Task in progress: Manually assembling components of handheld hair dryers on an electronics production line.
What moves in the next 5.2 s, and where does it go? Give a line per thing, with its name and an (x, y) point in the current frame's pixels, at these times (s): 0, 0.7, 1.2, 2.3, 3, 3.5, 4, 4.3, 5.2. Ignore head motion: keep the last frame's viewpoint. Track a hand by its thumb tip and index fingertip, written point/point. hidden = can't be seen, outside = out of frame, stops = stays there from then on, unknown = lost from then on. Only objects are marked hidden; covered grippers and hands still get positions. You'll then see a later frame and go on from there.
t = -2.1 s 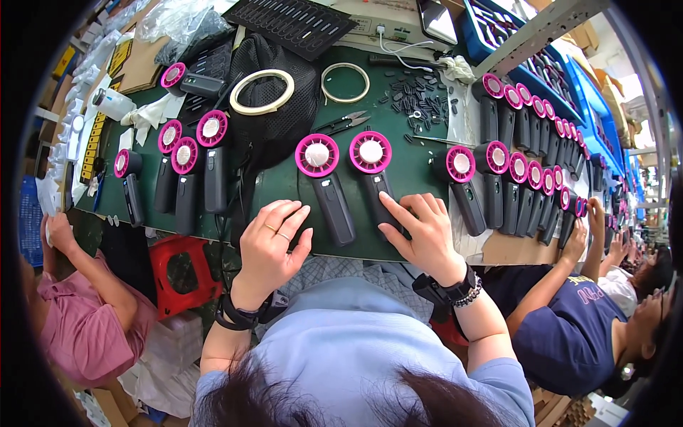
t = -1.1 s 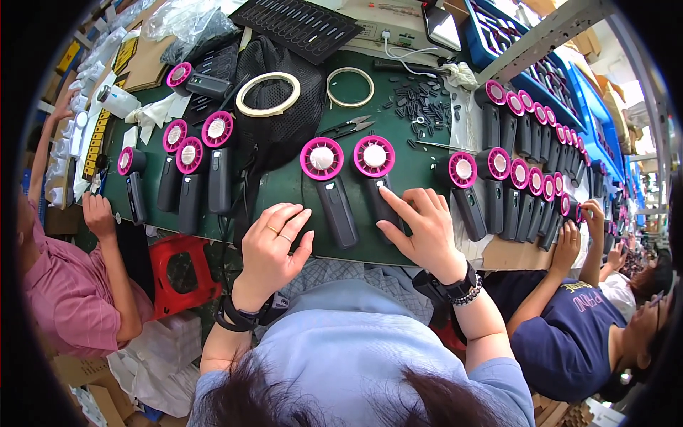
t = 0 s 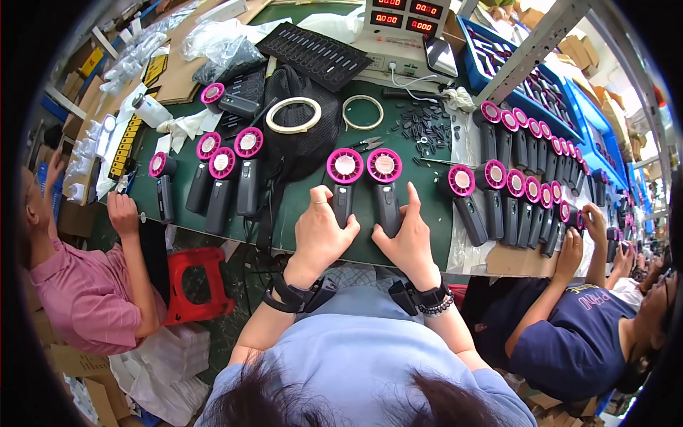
black handheld dryer with pink ring: (343, 192) (345, 195) (345, 199) (345, 199) (345, 199) (338, 187) (341, 193) (315, 208) (163, 189)
black handheld dryer with pink ring: (386, 192) (388, 191) (389, 196) (389, 196) (389, 196) (390, 182) (386, 187) (380, 194) (173, 180)
left hand: (353, 218)/(326, 196) (353, 223)/(328, 195) (354, 222)/(348, 172) (355, 223)/(326, 171) (353, 235)/(319, 176) (341, 221)/(322, 183) (342, 212)/(341, 207) (312, 237)/(316, 218) (171, 201)/(167, 194)
right hand: (378, 227)/(413, 183) (379, 225)/(409, 182) (379, 206)/(374, 173) (345, 223)/(353, 170) (385, 228)/(411, 179) (387, 213)/(410, 175) (392, 207)/(382, 184) (377, 225)/(371, 192) (161, 203)/(175, 186)

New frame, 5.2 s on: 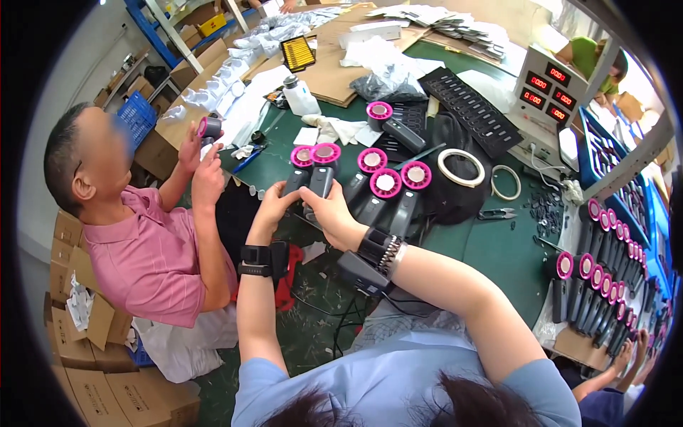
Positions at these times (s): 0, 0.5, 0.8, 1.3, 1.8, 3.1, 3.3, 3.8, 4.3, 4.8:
black handheld dryer with pink ring: (322, 174) (322, 172) (317, 190) (326, 172) (334, 170) stops
left hand: (301, 191)/(296, 182) (298, 191)/(294, 180) (297, 190)/(288, 174) (306, 188)/(310, 176) (328, 199)/(323, 175) (351, 224)/(353, 208) (349, 228)/(349, 213) (339, 200)/(326, 178) (342, 197)/(325, 173) (325, 197)/(303, 185)
right hand: (302, 190)/(316, 180) (302, 198)/(335, 167) (299, 210)/(325, 186) (314, 182)/(323, 179) (372, 258)/(376, 234) (404, 248)/(410, 227) (426, 251)/(431, 228) (522, 290)/(521, 279) (526, 294)/(524, 288) (525, 293)/(523, 286)

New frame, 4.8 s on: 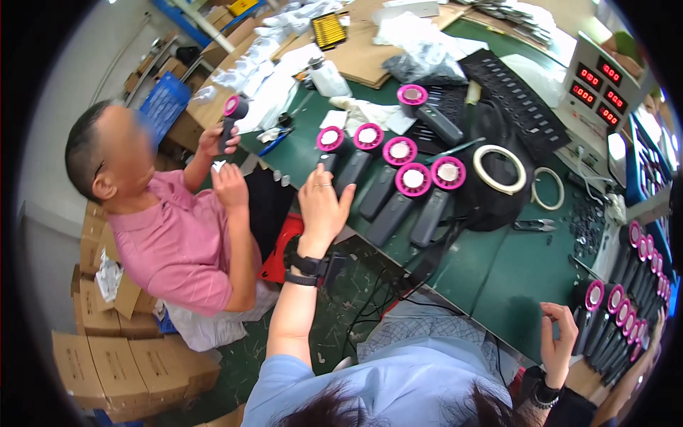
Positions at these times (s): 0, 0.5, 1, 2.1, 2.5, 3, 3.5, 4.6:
black handheld dryer with pink ring: (587, 314) (587, 314) (580, 315) (500, 290) (499, 271) (518, 263) stops
black handheld dryer with pink ring: (604, 317) (604, 317) (604, 317) (540, 298) (541, 286) stops
black handheld dryer with pink ring: (611, 329) (611, 329) (611, 329) (611, 329) (611, 329) (611, 329) (608, 332) (539, 311)
left hand: (351, 187)/(329, 173) (359, 190)/(343, 161) (531, 315)/(561, 287) (485, 277)/(516, 254) (492, 251)/(525, 241) (509, 268)/(555, 251) (519, 284)/(553, 272) (525, 286)/(557, 281)
right hand: (548, 318)/(547, 311) (576, 327)/(580, 320) (561, 336)/(582, 331) (487, 334)/(512, 309) (496, 335)/(518, 302) (589, 350)/(604, 349) (589, 340)/(600, 345) (607, 350)/(619, 352)

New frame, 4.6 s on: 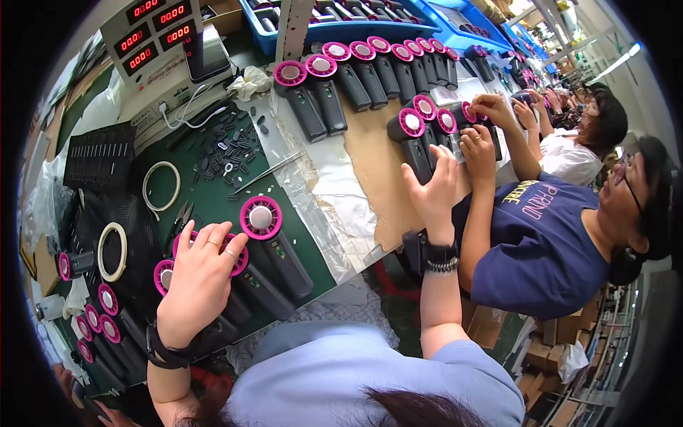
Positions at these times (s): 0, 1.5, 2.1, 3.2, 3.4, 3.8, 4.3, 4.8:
black handheld dryer with pink ring: (418, 147) (312, 246) stops
metal tweezers: (267, 173) (267, 173) (258, 185) (319, 149) (318, 149) (331, 145) (313, 168) (314, 188)
left hand: (226, 277)/(239, 238) (259, 258)/(260, 204) (230, 258)/(223, 208) (238, 257)/(230, 212) unknown
right hand: (402, 169)/(421, 152) (361, 213)/(358, 188) (282, 174)/(278, 171) (314, 159)/(309, 157) (313, 159)/(307, 155) (324, 155)/(321, 144) (315, 178)/(314, 163) (313, 198)/(311, 184)

